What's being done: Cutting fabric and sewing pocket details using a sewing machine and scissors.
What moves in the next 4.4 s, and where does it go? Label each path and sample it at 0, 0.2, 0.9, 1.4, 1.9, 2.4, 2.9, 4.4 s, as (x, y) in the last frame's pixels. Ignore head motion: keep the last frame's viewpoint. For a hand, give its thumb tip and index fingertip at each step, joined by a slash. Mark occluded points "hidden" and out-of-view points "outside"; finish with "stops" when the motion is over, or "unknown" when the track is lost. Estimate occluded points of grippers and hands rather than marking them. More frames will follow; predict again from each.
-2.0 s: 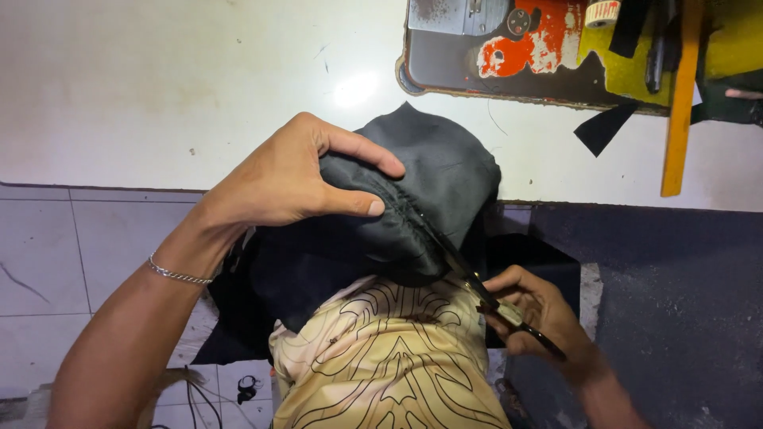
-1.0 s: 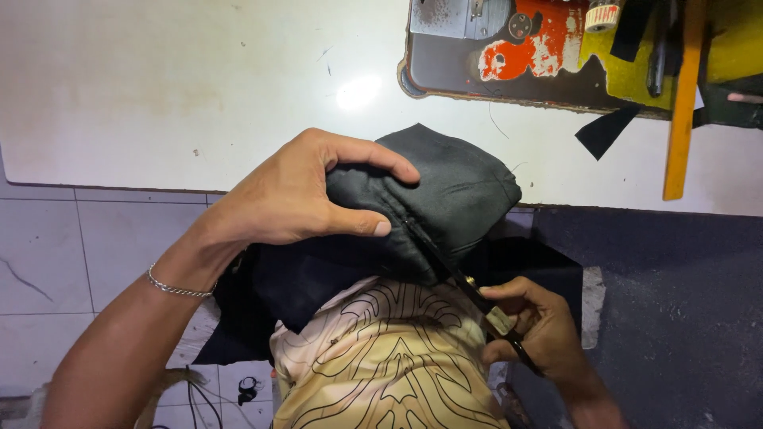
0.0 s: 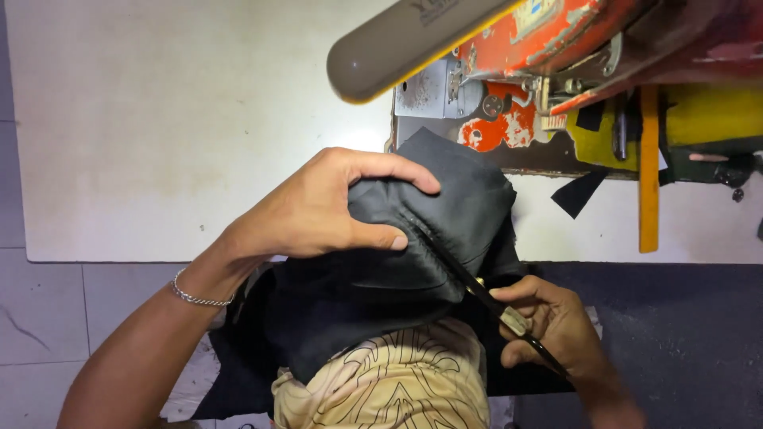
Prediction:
black tailor's scissors: (486, 296) (490, 294) (483, 324) (476, 323) (473, 325) (474, 324) (474, 327) (507, 313)
black fabric panel with pocket: (393, 262) (392, 254) (398, 273) (396, 278) (391, 281) (392, 280) (390, 282) (372, 264)
left hand: (403, 244)/(435, 195) (404, 238)/(436, 198) (401, 263)/(429, 219) (399, 267)/(428, 224) (399, 267)/(424, 222) (399, 267)/(422, 222) (394, 268)/(422, 225) (389, 288)/(419, 243)
right hand: (496, 361)/(492, 300) (502, 360)/(496, 297) (489, 399)/(491, 329) (487, 398)/(487, 329) (491, 403)/(484, 335) (485, 400)/(484, 333) (488, 401)/(484, 337) (519, 400)/(519, 315)

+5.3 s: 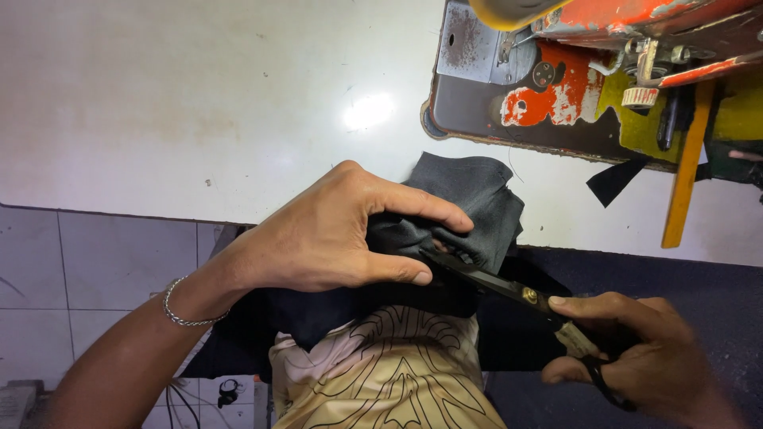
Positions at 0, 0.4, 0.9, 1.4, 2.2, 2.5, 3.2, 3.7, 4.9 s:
black tailor's scissors: (534, 302) (534, 302) (534, 304) (533, 306) (533, 299) (533, 299) (532, 298) (532, 296) (528, 332)
black fabric panel with pocket: (408, 248) (406, 248) (407, 249) (408, 251) (406, 249) (406, 249) (405, 250) (404, 250) (420, 270)
left hand: (427, 278)/(470, 228) (426, 279)/(467, 229) (424, 281)/(467, 230) (426, 284)/(467, 235) (424, 281)/(464, 232) (423, 283)/(464, 231) (423, 286)/(463, 233) (423, 285)/(462, 233) (434, 301)/(459, 247)
right hand: (547, 384)/(554, 306) (548, 385)/(554, 308) (547, 392)/(553, 306) (547, 395)/(550, 312) (555, 380)/(550, 302) (556, 395)/(549, 305) (554, 382)/(547, 301) (550, 379)/(547, 301) (539, 396)/(547, 332)

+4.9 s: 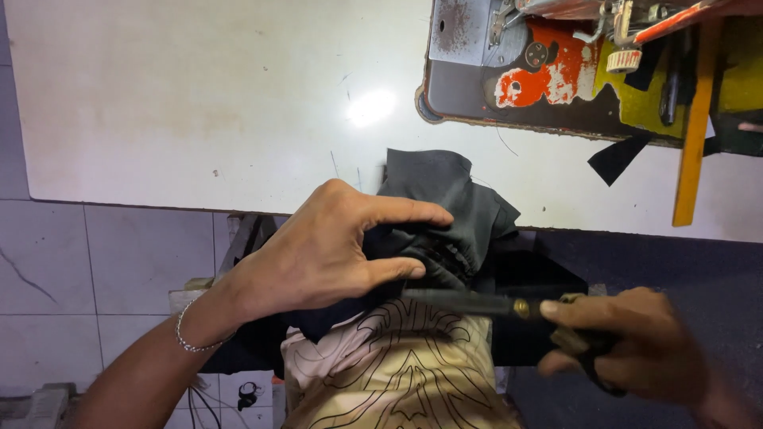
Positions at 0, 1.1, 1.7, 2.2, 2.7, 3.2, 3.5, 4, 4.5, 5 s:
black tailor's scissors: (525, 309) (648, 127) (666, 126) stops
black fabric panel with pocket: (411, 248) (143, 23) (172, 99) (204, 97) (172, 62) outside outside (195, 22) outside outside
left hand: (426, 278)/(448, 224) (197, 97)/(142, 6) (217, 95)/(167, 16) (297, 119)/(245, 33) (224, 59)/outside outside outside (69, 217)/outside outside outside
right hand: (543, 376)/(546, 310) (637, 180)/(655, 130) (492, 50)/(500, 56) (460, 38)/(519, 44) (524, 74)/(518, 47) (543, 104)/(543, 82) (481, 83)/(478, 74) (350, 138)/(352, 91) (357, 195)/(391, 118) (336, 194)/(349, 152)

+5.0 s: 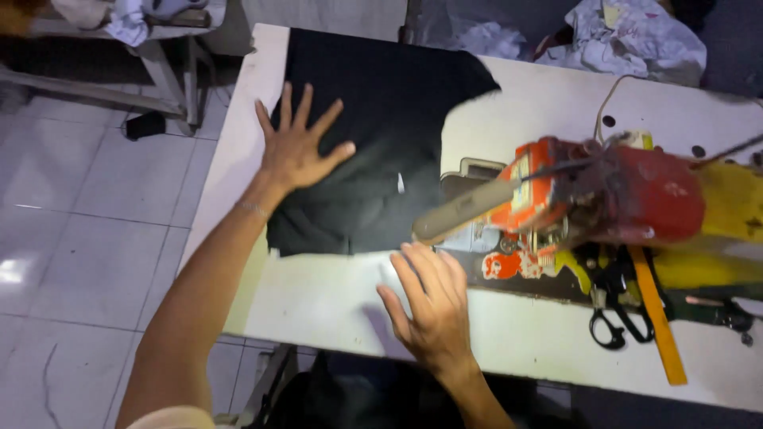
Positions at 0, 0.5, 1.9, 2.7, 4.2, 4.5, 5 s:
black tailor's scissors: (603, 293) (603, 293) (550, 327) (440, 317) (604, 284) stops
black fabric panel with pocket: (364, 137) (387, 160) (397, 183) stops
left hand: (354, 145)/(340, 100) (342, 181)/(342, 159) (400, 243)/(394, 237) (401, 243)/(395, 237) (435, 229)/(434, 232) (445, 241)/(426, 246) (438, 227)/(427, 238)
right hand: (380, 286)/(393, 259) (392, 305)/(407, 281) (513, 374)/(546, 333) (415, 366)/(441, 333) (376, 314)/(385, 287) stops

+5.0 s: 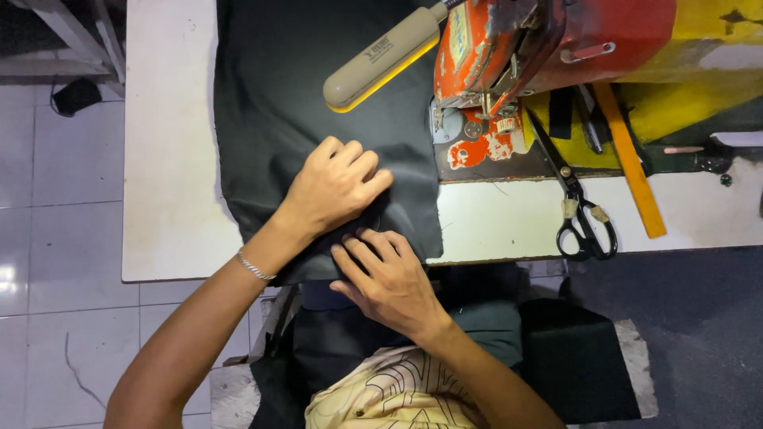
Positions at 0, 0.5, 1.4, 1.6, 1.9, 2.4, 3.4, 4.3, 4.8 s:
black fabric panel with pocket: (322, 131) (329, 135) (332, 138) (335, 143) (334, 136) (332, 136) (329, 150) (315, 134) (292, 167)
left hand: (377, 169)/(370, 184) (307, 206)/(305, 189) (334, 207)/(336, 186) (320, 210)/(334, 190) (319, 183)/(320, 159) (312, 171)/(308, 164) (342, 240)/(333, 228) (255, 227)/(293, 172) (274, 282)/(279, 255)
right hand: (330, 281)/(334, 248) (320, 287)/(328, 247) (329, 281)/(331, 249) (348, 238)/(344, 227) (348, 222)/(343, 203) (342, 218)/(341, 221) (367, 246)/(375, 208) (370, 168)/(372, 177) (345, 302)/(345, 271)

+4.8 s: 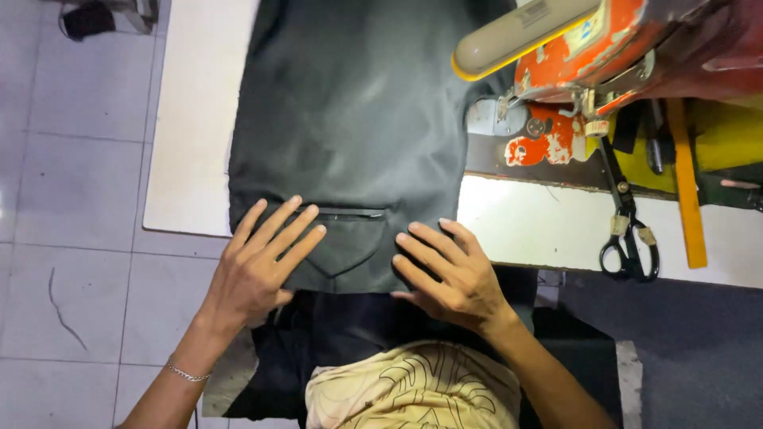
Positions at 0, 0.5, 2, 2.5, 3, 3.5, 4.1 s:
black fabric panel with pocket: (355, 137) (363, 128) (387, 162) (363, 151) (368, 147) (362, 147) (369, 155)
left hand: (314, 255)/(325, 229) (379, 216)/(386, 178) (406, 163)/(409, 121) (455, 187)/(474, 195) (463, 185)/(468, 191) (469, 241)/(480, 184) (391, 196)/(383, 139)
right hand: (390, 288)/(393, 256) (382, 272)/(388, 221) (481, 207)/(504, 167) (495, 218)/(482, 212) (495, 203)/(485, 216) (492, 207)/(482, 186) (477, 215)/(472, 184)

